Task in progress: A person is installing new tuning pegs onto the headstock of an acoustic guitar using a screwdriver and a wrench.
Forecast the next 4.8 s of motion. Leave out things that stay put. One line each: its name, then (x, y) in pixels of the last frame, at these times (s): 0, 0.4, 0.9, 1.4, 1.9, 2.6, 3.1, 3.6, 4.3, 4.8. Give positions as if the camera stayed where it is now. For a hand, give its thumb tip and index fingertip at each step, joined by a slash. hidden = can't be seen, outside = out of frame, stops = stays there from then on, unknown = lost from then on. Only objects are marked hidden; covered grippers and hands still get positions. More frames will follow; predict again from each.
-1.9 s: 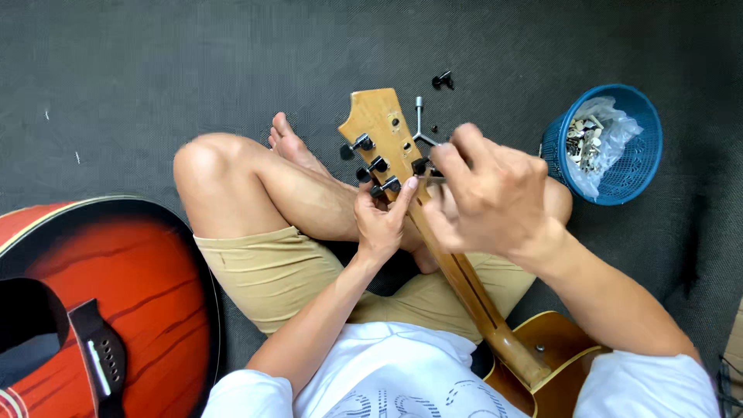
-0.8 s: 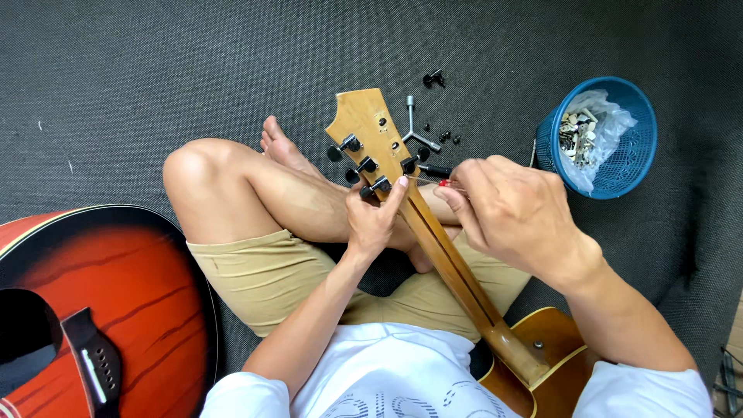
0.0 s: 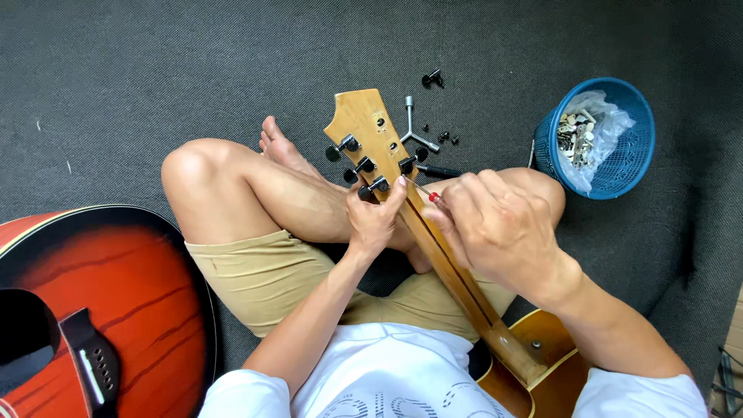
red-handled screwdriver: (434, 197) (430, 194) (429, 189) (425, 182) (435, 198) (429, 200) (426, 195) (430, 205) (429, 190) (441, 194)
left hand: (412, 176)/(399, 187) (412, 179)/(398, 180) (410, 179)/(396, 178) (407, 179)/(397, 180) (408, 179)/(394, 201) (410, 178)/(393, 206) (408, 180)/(390, 210) (407, 180)/(391, 206) (409, 178)/(392, 202) (403, 184)/(401, 185)
right hand: (436, 203)/(449, 205) (432, 202)/(443, 200) (435, 193)/(440, 196) (455, 195)/(446, 193) (447, 208)/(452, 207) (440, 206)/(442, 209) (438, 203)/(446, 203) (433, 214)/(449, 212) (441, 201)/(449, 200) (441, 199)/(464, 199)

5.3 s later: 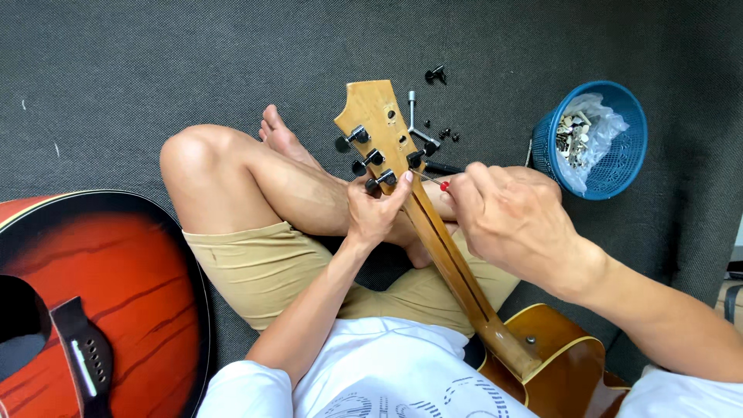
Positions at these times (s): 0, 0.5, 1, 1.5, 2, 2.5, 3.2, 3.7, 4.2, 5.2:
natural wood acoustic guitar: (466, 286) (466, 287) (465, 286) (458, 287) (459, 283) (455, 290) stops
red-handled screwdriver: (445, 186) (445, 193) (432, 188) (436, 187) (414, 174) (421, 180) (412, 180) (439, 181) (424, 179) (423, 172)
left hand: (409, 175)/(408, 174) (408, 174)/(407, 172) (418, 171)/(397, 197) (415, 168)/(399, 194) (413, 167)/(396, 193) (416, 170)/(392, 198) (415, 168)/(406, 187) (418, 169)/(404, 189) (420, 170)/(402, 192) (406, 176)/(409, 177)
right hand: (461, 185)/(470, 199) (445, 198)/(459, 197) (458, 216)/(444, 201) (451, 203)/(455, 195) (438, 199)/(437, 197) (448, 199)/(449, 195) (445, 201)/(443, 204) (455, 199)/(449, 180) (444, 184)/(447, 180) (432, 167)/(454, 172)

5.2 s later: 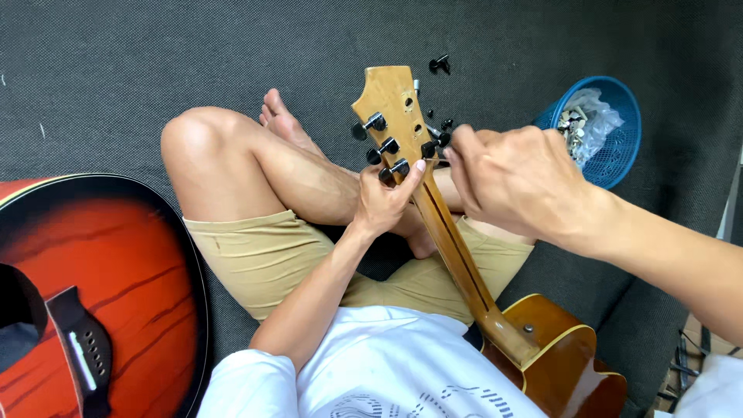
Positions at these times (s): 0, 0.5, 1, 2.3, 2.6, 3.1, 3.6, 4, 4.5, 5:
natural wood acoustic guitar: (467, 276) (466, 275) (467, 274) (470, 273) (471, 277) (474, 276) (485, 276) (484, 276) (477, 279) (475, 281)
red-handled screwdriver: (445, 160) (445, 165) (466, 158) (561, 133) (575, 105) (524, 117) (504, 119) (496, 106) (596, 88) hidden
left hand: (421, 164)/(422, 166) (420, 162)/(417, 175) (421, 163)/(422, 163) (427, 158)/(421, 152) (424, 158)/(418, 150) (424, 160)/(413, 143) (437, 149)/(426, 147) (447, 145)/(435, 149) (416, 156)/(407, 145) (424, 185)/(430, 149)
right hand: (455, 155)/(477, 160) (487, 176)/(465, 168) (493, 162)/(468, 146) (583, 135)/(566, 120) (584, 117)/(585, 112) (527, 123)/(523, 108) (492, 122)/(489, 109) (480, 109)/(474, 107) (578, 98)/(573, 98) (570, 137)/(563, 133)

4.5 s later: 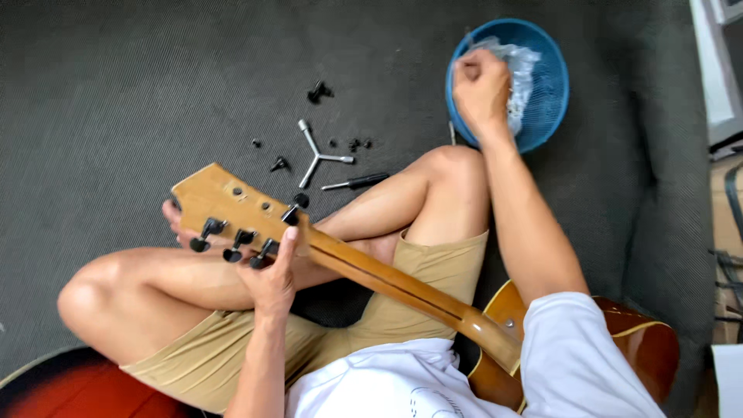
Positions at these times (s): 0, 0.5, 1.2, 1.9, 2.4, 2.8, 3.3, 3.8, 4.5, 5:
red-handled screwdriver: (470, 52) hidden hidden (511, 71) (371, 117) stops
black tuning peg: (280, 164) (280, 164) (280, 164) (280, 164) (278, 171) (276, 155) (97, 233) (258, 232) (262, 226) (261, 222)
left hand: (291, 229)/(279, 223) (309, 254)/(308, 211) (311, 259)/(313, 211) (263, 229)/(263, 214) (295, 171)/(283, 165) (288, 163)/(277, 152) (129, 232)/(81, 226) (256, 235)/(249, 241) (263, 241)/(262, 237) (253, 239)/(258, 232)
right hand: (458, 71)/(454, 72) (487, 100)/(479, 98) (479, 104)/(477, 103) (487, 82)/(491, 79) (357, 123)/(353, 116) (354, 118)/(349, 111) (353, 125)/(351, 116) (357, 129)/(353, 120) (355, 129)/(351, 121) (347, 129)/(349, 116)

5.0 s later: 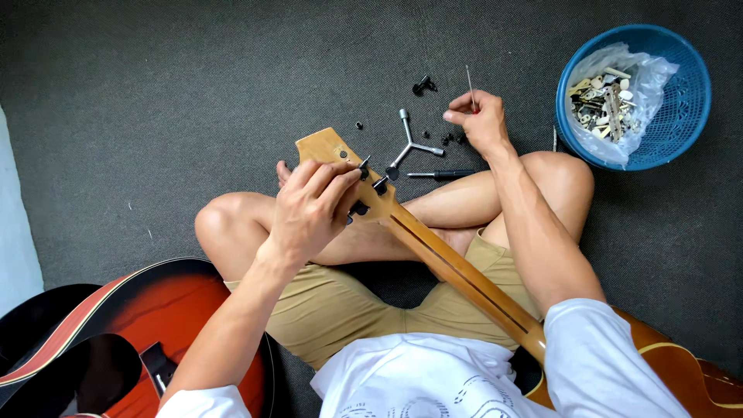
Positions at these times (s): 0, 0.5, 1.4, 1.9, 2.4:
red-handled screwdriver: (474, 106) (426, 197) (339, 222) (350, 232) (360, 227)
tiny metal screw: hidden (374, 206) (333, 218) (332, 229) (328, 221)
left hand: (353, 180)/(359, 175) (369, 206)/(379, 198) (335, 221)/(339, 219) (321, 220)/(329, 223) (320, 213)/(324, 217)
right hand: (446, 115)/(451, 103) (375, 204)/(384, 165) (368, 218)/(330, 211) (380, 229)/(342, 229) (386, 228)/(352, 222)

